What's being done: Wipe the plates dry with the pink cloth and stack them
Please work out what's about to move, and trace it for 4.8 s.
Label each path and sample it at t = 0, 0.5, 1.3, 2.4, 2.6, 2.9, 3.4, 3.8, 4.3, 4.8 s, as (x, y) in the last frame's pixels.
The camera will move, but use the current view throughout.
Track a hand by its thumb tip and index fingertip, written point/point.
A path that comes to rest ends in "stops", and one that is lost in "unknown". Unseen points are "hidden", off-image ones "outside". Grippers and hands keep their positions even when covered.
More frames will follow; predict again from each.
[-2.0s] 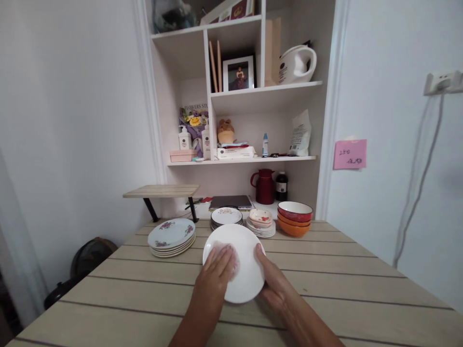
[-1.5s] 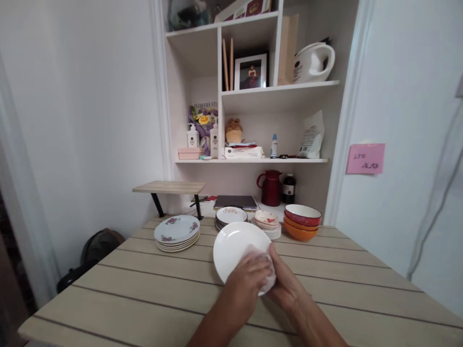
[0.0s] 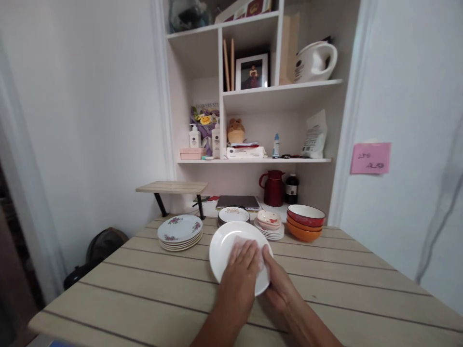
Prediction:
plain white plate: (240, 258) (255, 254) (246, 265) (245, 265) (239, 260) (258, 277) (243, 260) (256, 277) (262, 279) (239, 259)
pink cloth: (247, 254) (258, 254) (253, 276) (259, 253) (244, 271) (245, 251) (237, 268) (259, 247) (230, 259) (251, 252)
left hand: (257, 272)/(266, 251) (216, 241)/(213, 236) (229, 256)/(246, 250) (230, 257)/(238, 249) (224, 253)/(236, 250) (235, 258)/(249, 256) (225, 253)/(237, 248) (239, 262)/(249, 256) (236, 262)/(246, 255) (224, 253)/(235, 247)
right hand: (261, 246)/(248, 246) (271, 245)/(258, 246) (262, 249)/(262, 233) (262, 257)/(253, 246) (252, 277)/(239, 269) (249, 257)/(240, 250) (249, 281)/(233, 264) (264, 250)/(256, 239) (238, 265)/(227, 258) (260, 260)/(251, 250)

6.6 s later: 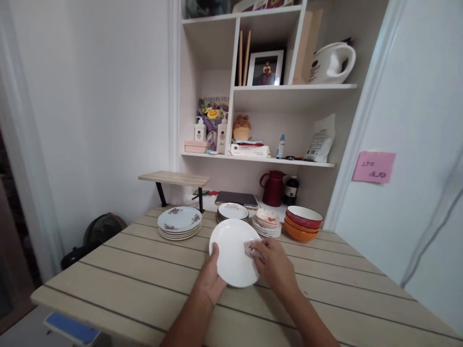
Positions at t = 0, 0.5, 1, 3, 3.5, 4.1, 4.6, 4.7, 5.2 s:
plain white plate: (236, 253) (256, 271) (230, 248) (239, 250) (249, 246) (237, 262) (243, 258) (246, 259) (251, 263)
pink cloth: (251, 250) (240, 243) (239, 257) (236, 249) (245, 249) (240, 246) (199, 242) (203, 245) (214, 254)
left hand: (217, 243)/(232, 242) (227, 247)/(249, 248) (212, 241)/(230, 236) (219, 245)/(204, 232) (227, 250)/(224, 233) (233, 257)/(239, 245) (206, 243)/(198, 238) (208, 244)/(206, 239) (211, 240)/(218, 238)
right hand: (257, 257)/(248, 250) (247, 251)/(239, 243) (246, 265)/(237, 257) (254, 246)/(241, 245) (264, 243)/(253, 242) (252, 246)/(239, 251) (260, 245)/(248, 249) (262, 244)/(250, 249) (263, 247)/(257, 248)

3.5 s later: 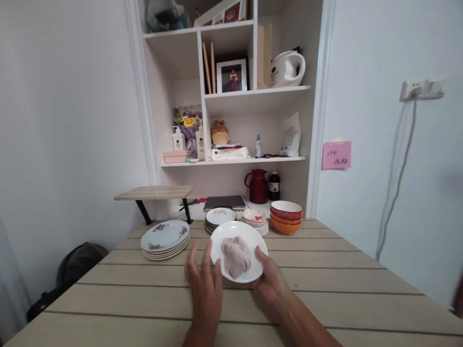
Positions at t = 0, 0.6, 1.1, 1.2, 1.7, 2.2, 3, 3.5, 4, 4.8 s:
plain white plate: (239, 252) (227, 272) (234, 266) (237, 266) (242, 269) (232, 277) (236, 255) (240, 263) (231, 253) (232, 220)
pink cloth: (236, 255) (229, 254) (187, 258) (191, 261) (203, 268) (199, 267) (212, 275) (207, 263) (210, 273) (203, 253)
left hand: (216, 262)/(211, 244) (223, 267)/(228, 253) (194, 257)/(186, 254) (197, 259)/(195, 253) (199, 255)/(206, 250) (209, 255)/(210, 256) (223, 262)/(219, 260) (221, 259)/(215, 249) (222, 260)/(221, 256) (204, 242)/(207, 250)
right hand: (253, 246)/(243, 247) (240, 252)/(229, 260) (248, 249)/(238, 255) (249, 247)/(240, 255) (250, 250)/(246, 252) (240, 254)/(234, 258) (246, 251)/(245, 248) (251, 248)/(245, 240) (241, 244)/(236, 248) (240, 227)/(245, 233)

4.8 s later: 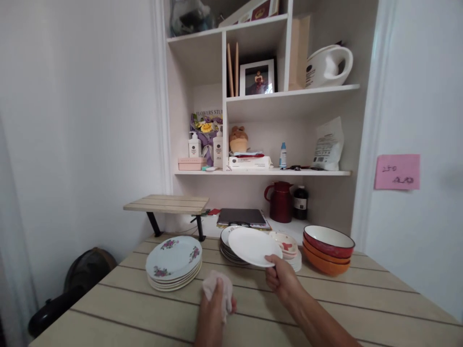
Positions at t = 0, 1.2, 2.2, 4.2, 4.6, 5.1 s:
plain white plate: (255, 247) (243, 240) hidden (241, 237) stops
pink cloth: (218, 290) (229, 293) (230, 295) (212, 292) (215, 290) (219, 286)
pale blue plate with purple flowers: (174, 257) (174, 257) (174, 257) (174, 257) (174, 261) (194, 255)
left hand: (220, 277)/(223, 284) (237, 284)/(232, 287) (240, 284)/(233, 286) (213, 278)/(217, 283) (216, 281)/(216, 284) (227, 277)/(229, 278)
right hand: (265, 258)/(272, 267) (251, 243)/(254, 252) unknown

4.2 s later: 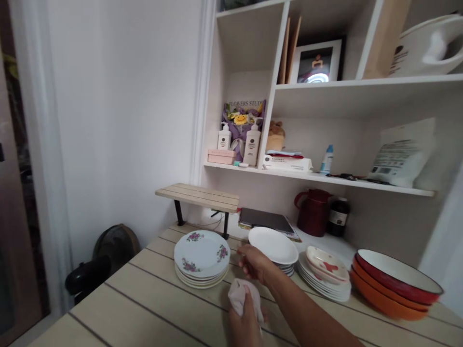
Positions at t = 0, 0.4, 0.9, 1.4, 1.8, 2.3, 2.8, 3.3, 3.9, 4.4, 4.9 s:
pink cloth: (245, 298) (246, 295) (253, 293) (271, 309) (250, 294) (247, 294) (263, 303) (261, 314) (273, 321) (281, 326) (262, 315)
pale blue plate with purple flowers: (202, 254) (203, 254) (228, 254) (264, 253) (325, 314) outside (329, 344) outside outside (345, 344) outside
left hand: (248, 284)/(247, 288) (249, 287)/(245, 288) (265, 287)/(264, 287) (280, 304)/(268, 296) (253, 283)/(259, 282) (271, 299)/(247, 277) (266, 294)/(250, 273) (274, 307)/(258, 290) (284, 309)/(277, 302) (293, 314)/(287, 304) (277, 312)/(268, 295)
right hand: (240, 244)/(238, 254) (220, 250)/(221, 254) unknown

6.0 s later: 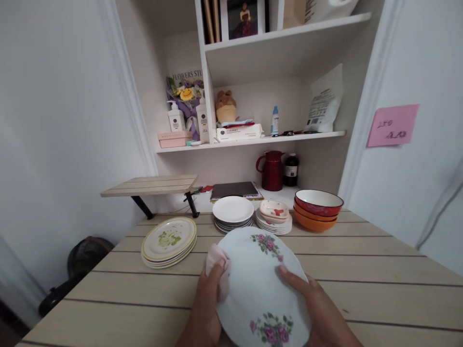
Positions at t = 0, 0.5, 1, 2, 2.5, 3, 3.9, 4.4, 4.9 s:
pink cloth: (218, 267) (227, 264) (208, 253) (223, 262) (222, 259) (214, 262) (207, 271) (210, 269) (220, 266)
pale blue plate with purple flowers: (263, 287) (267, 267) (253, 281) (263, 301) (258, 297) (252, 301) (253, 273) (261, 298) (265, 269)
left hand: (228, 261)/(228, 255) (238, 263)/(244, 254) (219, 262)/(220, 251) (234, 270)/(230, 264) (229, 268)/(215, 236) (224, 259)/(223, 258) (222, 264)/(215, 249) (228, 272)/(223, 254) (233, 258)/(228, 245)
right hand: (278, 264)/(267, 265) (287, 258)/(277, 251) (280, 280)/(257, 257) (284, 300)/(258, 273) (277, 296)/(254, 274) unknown

